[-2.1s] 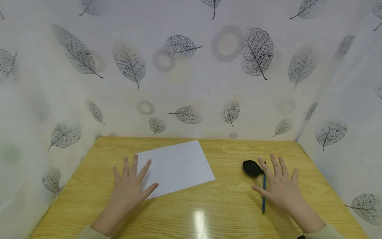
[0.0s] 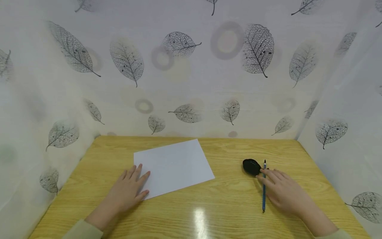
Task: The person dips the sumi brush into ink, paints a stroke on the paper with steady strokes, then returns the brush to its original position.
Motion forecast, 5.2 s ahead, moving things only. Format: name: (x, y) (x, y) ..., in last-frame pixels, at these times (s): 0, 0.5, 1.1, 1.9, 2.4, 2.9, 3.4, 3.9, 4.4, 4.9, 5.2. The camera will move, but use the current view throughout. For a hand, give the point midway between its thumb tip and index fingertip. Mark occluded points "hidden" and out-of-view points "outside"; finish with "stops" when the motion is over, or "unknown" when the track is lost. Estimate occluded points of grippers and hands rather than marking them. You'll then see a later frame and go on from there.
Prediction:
white sheet of paper: (172, 167) (172, 168) (176, 169) (185, 170) (192, 172) (195, 173) (199, 175) (200, 175) stops
blue-handled sumi brush: (264, 185) (264, 185) (264, 185) (263, 185) (262, 185) (261, 183) (261, 179) (261, 175) (263, 170) (263, 163) (265, 160)
left hand: (148, 182) (148, 184) (151, 183) (158, 183) (164, 184) (167, 185) (171, 186) (172, 186) stops
right hand: (261, 184) (258, 185) (258, 187) (261, 189) (260, 188) (261, 187) (262, 182) (263, 177) (264, 170) (264, 162) (265, 159)

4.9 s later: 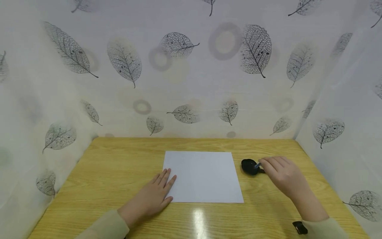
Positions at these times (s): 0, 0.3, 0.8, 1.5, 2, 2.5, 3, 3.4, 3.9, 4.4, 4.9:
blue-handled sumi brush: (262, 163) (264, 160) (267, 154) (270, 153) (272, 153) (271, 155) (273, 156) (277, 156) (282, 159) (287, 159) (288, 159)
right hand: (262, 162) (263, 159) (265, 155) (270, 152) (272, 153) (271, 155) (272, 156) (277, 156) (282, 159) (287, 158) (288, 159)

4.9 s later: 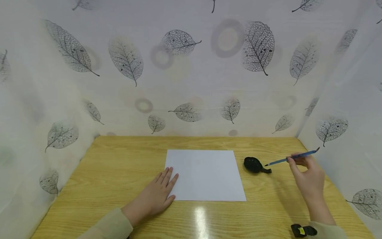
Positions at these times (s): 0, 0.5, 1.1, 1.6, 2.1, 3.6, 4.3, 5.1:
blue-handled sumi brush: (291, 158) (287, 157) (288, 158) (292, 158) (291, 158) (271, 146) (258, 143) (244, 142)
right hand: (290, 157) (287, 158) (288, 158) (292, 158) (291, 158) (271, 146) (258, 143) (243, 142)

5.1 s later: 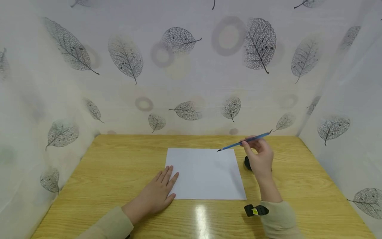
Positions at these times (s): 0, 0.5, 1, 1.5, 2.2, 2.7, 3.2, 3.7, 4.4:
blue-handled sumi brush: (244, 141) (234, 143) (222, 147) (213, 149) (207, 151) (205, 152) stops
right hand: (244, 141) (234, 143) (222, 146) (213, 149) (207, 150) (204, 151) (204, 153) stops

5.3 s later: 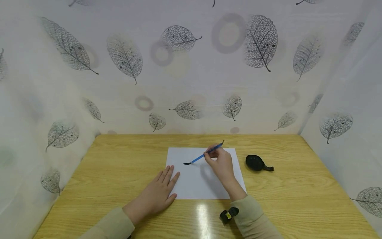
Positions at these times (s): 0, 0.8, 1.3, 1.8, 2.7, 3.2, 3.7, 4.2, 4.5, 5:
blue-handled sumi brush: (206, 153) (212, 153) (218, 153) (226, 153) (234, 153) (238, 154) (240, 155) (241, 154) stops
right hand: (205, 153) (212, 152) (218, 152) (225, 153) (234, 153) (237, 154) (239, 155) (241, 155) stops

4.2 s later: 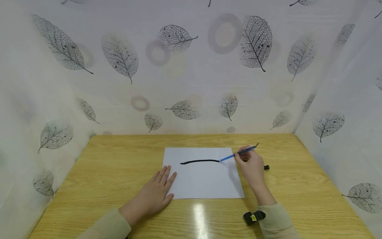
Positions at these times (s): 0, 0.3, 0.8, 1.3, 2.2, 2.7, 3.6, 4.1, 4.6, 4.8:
blue-handled sumi brush: (238, 153) (238, 154) (239, 154) (238, 154) (237, 153) (240, 149) (245, 153) (248, 156) (254, 158) (256, 159)
right hand: (237, 154) (238, 154) (238, 154) (238, 154) (236, 153) (239, 150) (243, 152) (247, 156) (253, 159) (256, 161)

